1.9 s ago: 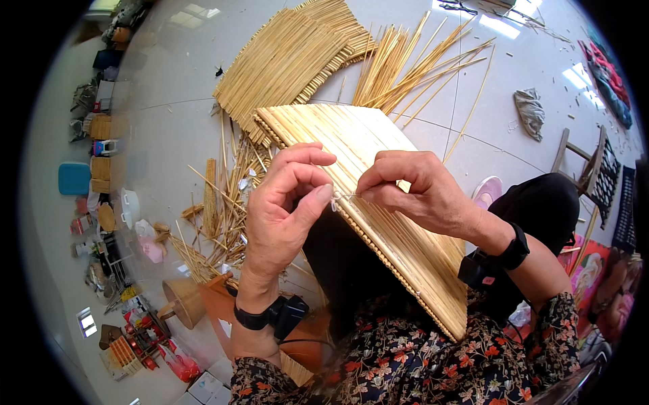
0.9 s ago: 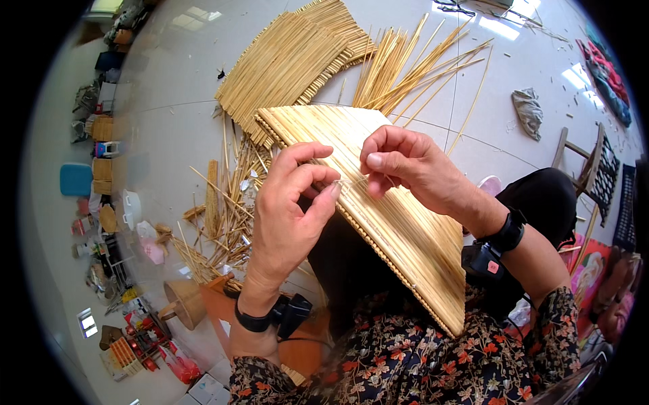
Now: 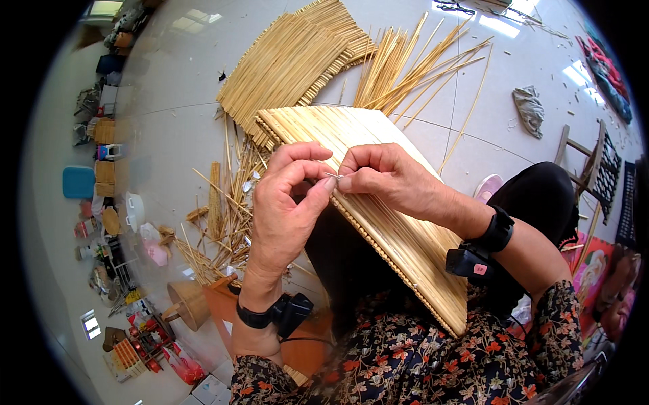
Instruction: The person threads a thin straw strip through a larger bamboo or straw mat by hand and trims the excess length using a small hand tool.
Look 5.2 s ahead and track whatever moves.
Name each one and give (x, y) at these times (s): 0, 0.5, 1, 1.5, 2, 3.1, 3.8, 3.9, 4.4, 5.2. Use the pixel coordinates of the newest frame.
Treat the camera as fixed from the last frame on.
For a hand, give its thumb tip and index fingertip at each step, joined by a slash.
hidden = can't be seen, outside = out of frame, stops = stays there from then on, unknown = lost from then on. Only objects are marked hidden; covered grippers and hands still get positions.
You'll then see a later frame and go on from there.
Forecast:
thin pale binding thread: (336, 176) (340, 177) (340, 180) (342, 182) (342, 178) (342, 190) (342, 186) (342, 186) (343, 194) (343, 199)
left hand: (329, 180)/(329, 177) (329, 181)/(329, 178) (330, 186)/(331, 180) (329, 188)/(333, 184) (343, 195)/(341, 185) (331, 199)/(328, 194) (332, 199)/(330, 195) (332, 200)/(330, 195) (335, 205)/(331, 197) (335, 208)/(333, 198)
right hand: (339, 182)/(341, 190) (348, 182)/(345, 181) (345, 184)/(346, 193) (350, 181)/(350, 188) (348, 179)/(345, 186) (360, 184)/(350, 175) (362, 180)/(351, 172) (361, 182)/(350, 174) (355, 199)/(347, 194) (356, 204)/(348, 199)

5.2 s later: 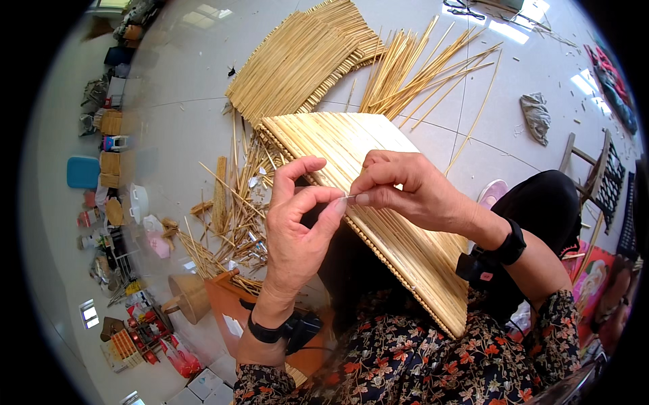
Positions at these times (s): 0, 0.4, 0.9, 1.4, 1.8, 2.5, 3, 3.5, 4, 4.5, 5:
fan-shaped straw mat: (389, 216) (390, 222) (386, 208) (382, 212) (382, 216) (383, 207) (380, 207) (380, 208) (381, 206) stops
thin pale binding thread: (349, 197) (347, 212) (344, 187) (344, 175) (342, 169) (346, 184) (347, 185) (344, 184) (344, 183) (341, 181) (343, 177)
left hand: (341, 206)/(339, 196) (341, 216)/(343, 203) (328, 194)/(331, 181) (338, 187)/(334, 183) (341, 183)/(335, 184) (337, 184)/(333, 182) (335, 186)/(332, 189) (333, 188)/(334, 187) (335, 189)/(336, 186) (336, 189)/(336, 187) (332, 186)/(331, 184)
right hand: (361, 203)/(354, 198) (362, 220)/(355, 217) (360, 183)/(352, 181) (353, 175)/(350, 169) (350, 169)/(349, 165) (366, 184)/(358, 180) (366, 184)/(359, 183) (366, 185)/(357, 184) (367, 188)/(358, 184) (356, 183)/(349, 179) (366, 175)/(357, 174)

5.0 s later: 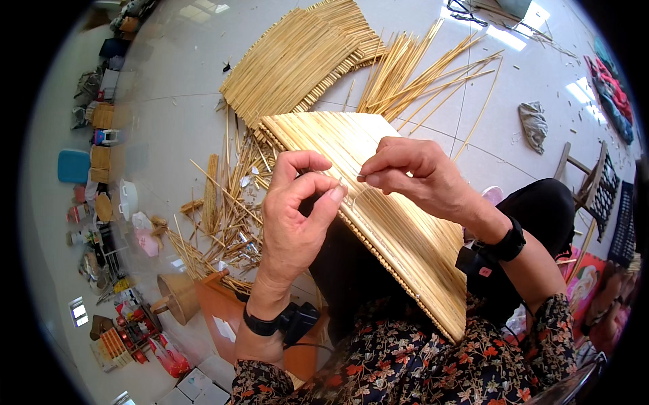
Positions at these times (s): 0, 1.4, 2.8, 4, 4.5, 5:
fan-shaped straw mat: (387, 211) (387, 214) (413, 222) (372, 209) (396, 220) (389, 207)
thin pale binding thread: (349, 183) (348, 187) (348, 200) hidden (330, 172) (339, 180)
small green-handled thread snips: hidden hidden hidden (475, 259) (529, 252) (399, 182)
left hand: (338, 192)/(336, 190) (340, 192)/(337, 189) (332, 194)/(329, 192) (285, 164)/(280, 164) (320, 172)/(319, 172) (331, 180)/(333, 177)
right hand: (373, 182)/(363, 179) (362, 185)/(354, 188) (467, 157)/(459, 151) (475, 269)/(473, 269) (524, 257)/(524, 252) (416, 185)/(411, 180)

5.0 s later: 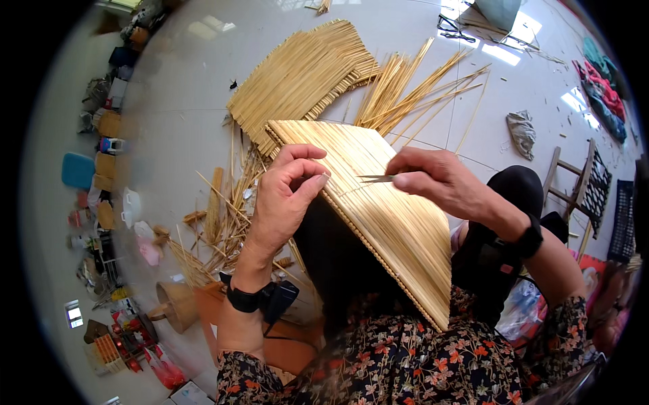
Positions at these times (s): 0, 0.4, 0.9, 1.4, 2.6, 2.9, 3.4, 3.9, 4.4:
thin pale binding thread: (332, 179) (331, 179) (332, 183) (325, 181) (326, 182) (326, 181) (337, 186) (347, 190) (347, 190)
small green-handled thread snips: (383, 178) (354, 179) (346, 177) (351, 175) (347, 177) (348, 175) (363, 149) (442, 108) hidden
left hand: (325, 178)/(327, 177) (325, 180)/(327, 178) (326, 183)/(328, 180) (317, 174)/(319, 174) (320, 173)/(323, 168) (318, 170)/(322, 166) (293, 159)/(298, 160) (325, 190)/(320, 186) (339, 188)/(334, 182)
right hand: (397, 178)/(395, 179) (360, 178)/(365, 183) (350, 174)/(351, 187) (358, 180)/(360, 177) (349, 184)/(355, 176) (352, 180)/(357, 176) (367, 146)/(364, 151) (445, 122)/(447, 116) (512, 232)/(515, 233)

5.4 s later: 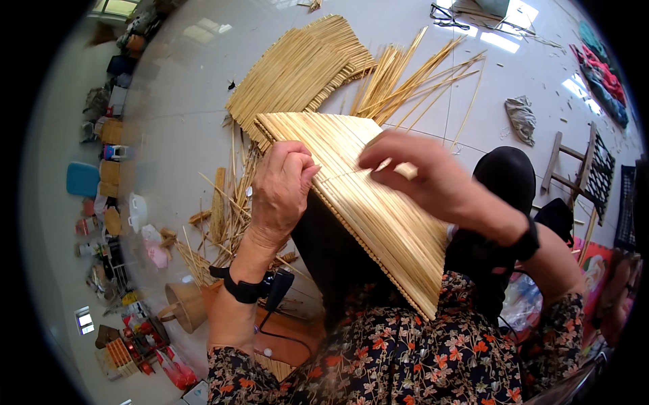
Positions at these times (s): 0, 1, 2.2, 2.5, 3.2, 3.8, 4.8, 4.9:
fan-shaped straw mat: (367, 194) (347, 192) (349, 188) stops
thin pale binding thread: (327, 178) (317, 181) (328, 165) (326, 169) (322, 168) stops
left hand: (314, 165)/(305, 164) (292, 167)/(290, 149) (298, 170)/(294, 151) (321, 180)/(315, 148) (298, 172)/(298, 164) (308, 182)/(312, 173) stops
right hand: (378, 176)/(370, 164) (319, 173)/(323, 175) (341, 125)/(339, 135) (333, 154)/(329, 155) (336, 151)/(335, 157) (326, 169)/(326, 173) (325, 163)/(324, 166) (328, 159)/(326, 163)

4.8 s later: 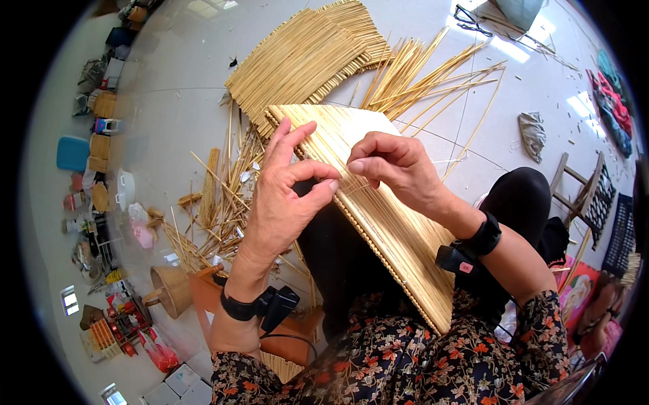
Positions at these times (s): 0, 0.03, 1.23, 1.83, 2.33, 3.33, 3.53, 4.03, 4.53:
right hand: (353, 167)/(349, 169) (357, 163)/(352, 166) (350, 181)/(351, 184) (349, 184)/(352, 184) (347, 176)/(349, 173) (355, 175)/(351, 183) (348, 182)/(348, 188) (356, 186)/(355, 179) (345, 180)/(349, 172)

